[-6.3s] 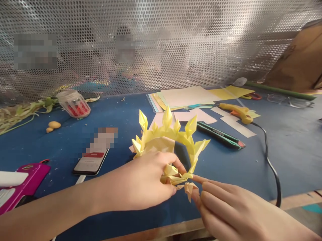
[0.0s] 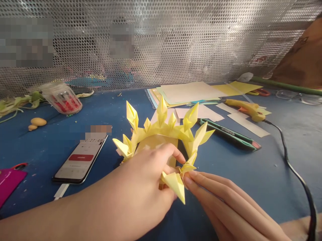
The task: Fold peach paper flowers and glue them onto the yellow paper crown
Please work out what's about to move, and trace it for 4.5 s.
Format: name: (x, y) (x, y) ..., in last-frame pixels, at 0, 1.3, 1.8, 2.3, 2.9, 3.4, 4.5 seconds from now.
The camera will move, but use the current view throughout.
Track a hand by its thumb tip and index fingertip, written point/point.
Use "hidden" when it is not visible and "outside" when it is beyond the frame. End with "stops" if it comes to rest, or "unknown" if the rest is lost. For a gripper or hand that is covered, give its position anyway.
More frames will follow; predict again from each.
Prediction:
left hand: (177, 183)/(185, 163) (184, 186)/(187, 163) (186, 185)/(186, 159) (186, 184)/(189, 161) (185, 188)/(189, 160) (196, 179)/(190, 160) (190, 183)/(167, 187)
right hand: outside/(184, 181) outside/(186, 189) outside/(188, 188) (210, 239)/(189, 187) outside/(188, 185) (215, 211)/(188, 186) outside/(188, 185)

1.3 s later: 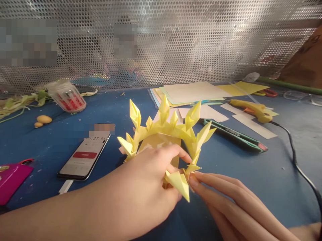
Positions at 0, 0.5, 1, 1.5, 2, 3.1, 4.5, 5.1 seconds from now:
left hand: (187, 185)/(190, 163) (189, 185)/(189, 159) (189, 184)/(192, 160) (188, 187)/(192, 160) (200, 179)/(193, 160) (193, 182)/(170, 186) (190, 173)/(188, 166) (187, 177)/(183, 165)
right hand: outside/(189, 189) outside/(190, 188) (213, 240)/(192, 187) outside/(191, 185) (219, 212)/(191, 186) outside/(191, 185) (222, 225)/(192, 188) outside/(191, 188)

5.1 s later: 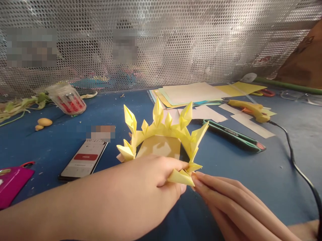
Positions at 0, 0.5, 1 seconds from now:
right hand: outside/(192, 188) (216, 233)/(192, 189) (213, 239)/(191, 189)

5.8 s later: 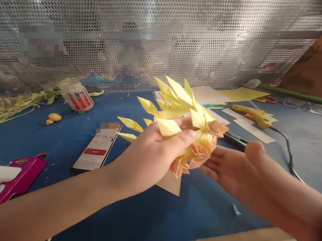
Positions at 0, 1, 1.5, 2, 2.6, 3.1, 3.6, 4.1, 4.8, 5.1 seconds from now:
peach paper flower: (201, 153) (199, 149) (199, 149) (198, 150) (197, 150) (195, 150) (197, 151) (197, 150) (198, 144) (199, 146)
left hand: (206, 128)/(231, 119) (204, 124)/(198, 122) (205, 132)/(214, 129) (201, 128)/(213, 118) (187, 137)/(198, 134) (191, 131)/(199, 123) (191, 138)/(190, 119) (195, 142)/(176, 109) (194, 135)/(157, 97) (198, 142)/(179, 106)
right hand: (244, 142)/(190, 144) (205, 110)/(172, 120) (207, 114)/(172, 117) (215, 116)/(177, 120) (213, 114)/(179, 121) (210, 118)/(176, 122) (202, 117)/(179, 122) (209, 114)/(179, 119) (201, 119)/(188, 127) (205, 115)/(181, 120)

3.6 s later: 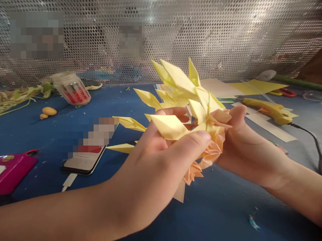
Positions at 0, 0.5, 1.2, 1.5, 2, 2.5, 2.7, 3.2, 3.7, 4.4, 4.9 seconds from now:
yellow paper crown: (184, 117) (185, 117) (187, 115) (189, 115) (187, 115) (187, 116) (187, 116) (187, 115) (187, 115) (192, 116) (185, 117)
peach paper flower: (210, 151) (211, 150) (213, 143) (215, 145) (214, 148) (209, 147) (209, 146) (208, 145) (208, 146) (209, 140) (214, 142)
left hand: (203, 134)/(200, 110) (210, 140)/(182, 98) (209, 130)/(158, 82) (215, 141)/(187, 92) (222, 129)/(213, 93) (212, 122)/(208, 100) (211, 119)/(204, 99) (205, 117)/(199, 101) (211, 115)/(199, 100) (219, 106)/(208, 99) unknown
right hand: (218, 107)/(186, 114) (229, 102)/(185, 111) (217, 109)/(198, 121) (224, 103)/(188, 111) (221, 107)/(189, 107) (220, 104)/(187, 107) (219, 107)/(203, 115) (216, 105)/(187, 106) (217, 105)/(186, 111) (225, 99)/(197, 107) (230, 102)/(196, 107)

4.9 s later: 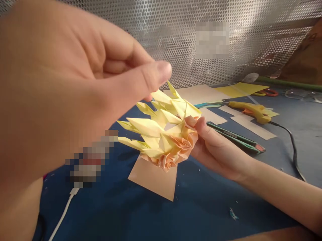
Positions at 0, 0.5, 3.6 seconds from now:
yellow paper crown: (162, 129) (168, 133) (165, 136)
peach paper flower: (183, 146) (181, 152) (174, 158)
right hand: (189, 117)/(170, 120) (196, 122)/(174, 137) (184, 130)/(169, 138)

